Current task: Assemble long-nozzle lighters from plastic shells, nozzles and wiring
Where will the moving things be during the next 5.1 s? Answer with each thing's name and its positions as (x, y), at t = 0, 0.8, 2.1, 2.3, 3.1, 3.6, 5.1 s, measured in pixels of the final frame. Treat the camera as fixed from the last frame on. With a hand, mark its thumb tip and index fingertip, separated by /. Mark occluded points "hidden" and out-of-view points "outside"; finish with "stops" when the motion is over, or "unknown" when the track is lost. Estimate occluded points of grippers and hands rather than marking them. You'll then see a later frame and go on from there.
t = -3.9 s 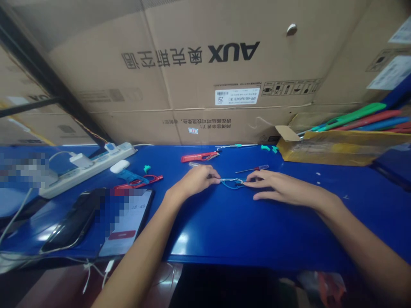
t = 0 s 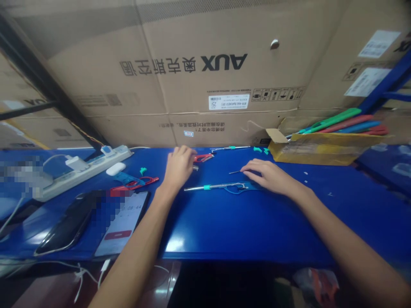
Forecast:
green plastic trigger: (143, 170) (143, 170) (169, 159) (194, 153) (232, 183) (230, 185) (234, 183)
left hand: (195, 156)/(196, 157) (202, 167)/(198, 169) (166, 163)/(171, 155) (189, 156)/(195, 154) (225, 180)/(226, 183) (224, 180)/(225, 183) (230, 180)/(230, 183)
right hand: (245, 174)/(239, 174) (238, 186)/(244, 190) (246, 198)/(246, 185) (243, 190)/(245, 184) (238, 188)/(239, 183) stops

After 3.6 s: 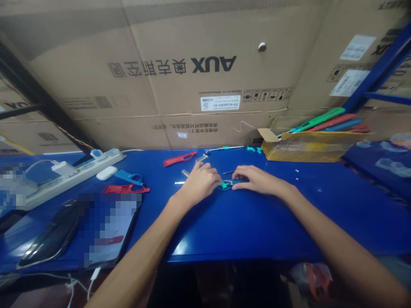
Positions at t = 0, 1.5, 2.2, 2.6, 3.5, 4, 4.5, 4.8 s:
left hand: (218, 180)/(219, 183) (224, 180)/(224, 183) (222, 183)/(225, 183) (220, 178)/(223, 177) (222, 177)/(224, 178) (224, 180)/(227, 181) stops

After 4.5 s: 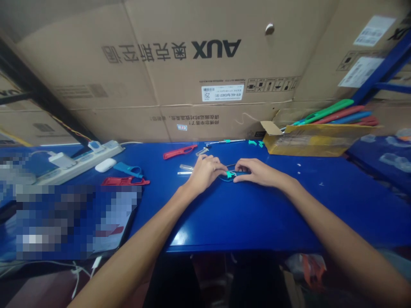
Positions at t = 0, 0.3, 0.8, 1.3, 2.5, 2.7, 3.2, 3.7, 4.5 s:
metal nozzle with green collar: (204, 174) (204, 174) (204, 174) (204, 174) (214, 172) (215, 171) (215, 174) stops
left hand: (227, 172)/(228, 173) (227, 171)/(227, 173) (226, 173)/(222, 173) (224, 174)/(224, 175) (212, 171)/(215, 172) (212, 171)/(216, 173) (213, 171)/(215, 174) (215, 175)/(222, 175) (214, 174)/(219, 176)
right hand: (232, 181)/(237, 175) (231, 181)/(237, 175) (230, 182)/(236, 175) (231, 181)/(237, 175) (231, 181)/(225, 179) (233, 182)/(226, 179) (231, 173)/(224, 170) (230, 168)/(228, 171) (231, 173)/(226, 172)

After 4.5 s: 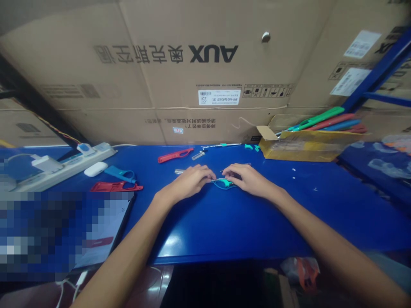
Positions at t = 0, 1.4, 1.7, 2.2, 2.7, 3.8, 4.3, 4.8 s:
metal nozzle with green collar: (213, 181) (212, 180) (209, 180) (209, 180) (210, 180) (209, 181) (209, 181) (201, 183)
left hand: (210, 179)/(216, 180) (211, 178)/(221, 179) (210, 180)/(220, 179) (210, 181)/(220, 179) (210, 179)/(219, 179) (211, 180)/(219, 181) (212, 180)/(219, 178) (220, 177)/(219, 177)

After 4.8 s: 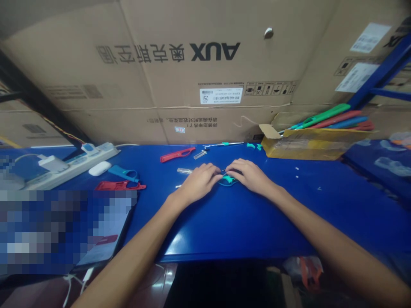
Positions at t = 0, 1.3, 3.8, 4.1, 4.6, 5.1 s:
blue lighter shell half: (229, 182) (241, 178) stops
clear plastic fuel tank: (184, 171) (184, 171) (221, 156) (225, 157) (237, 157) (238, 160)
left hand: (222, 176)/(221, 176) (220, 171)/(222, 166) (220, 161)/(224, 158) (226, 163)/(228, 159) (236, 158)/(241, 165) (239, 160)/(244, 168)
right hand: (227, 172)/(225, 173) (249, 151)/(243, 145) (284, 164)/(291, 166) (255, 162)/(257, 164) (242, 157)/(243, 159) (241, 156)/(242, 160)

